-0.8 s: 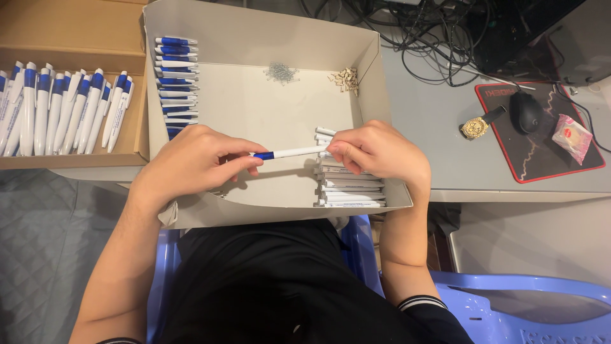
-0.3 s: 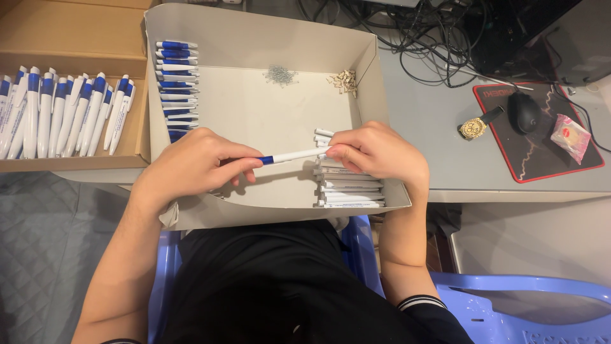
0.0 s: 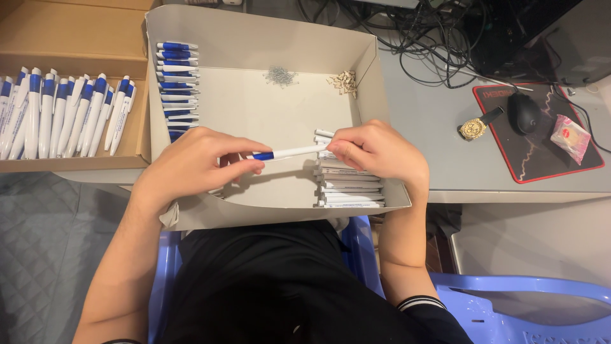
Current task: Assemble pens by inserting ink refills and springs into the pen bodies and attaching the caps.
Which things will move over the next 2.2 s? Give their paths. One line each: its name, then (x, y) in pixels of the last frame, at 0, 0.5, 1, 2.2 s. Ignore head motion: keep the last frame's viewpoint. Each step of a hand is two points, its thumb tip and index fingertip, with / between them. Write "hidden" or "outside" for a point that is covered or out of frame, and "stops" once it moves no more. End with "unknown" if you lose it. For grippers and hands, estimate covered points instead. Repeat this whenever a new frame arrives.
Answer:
right hand: (333, 142)/(342, 160) (331, 145)/(334, 160) (333, 150)/(331, 156) (330, 156)/(333, 149)

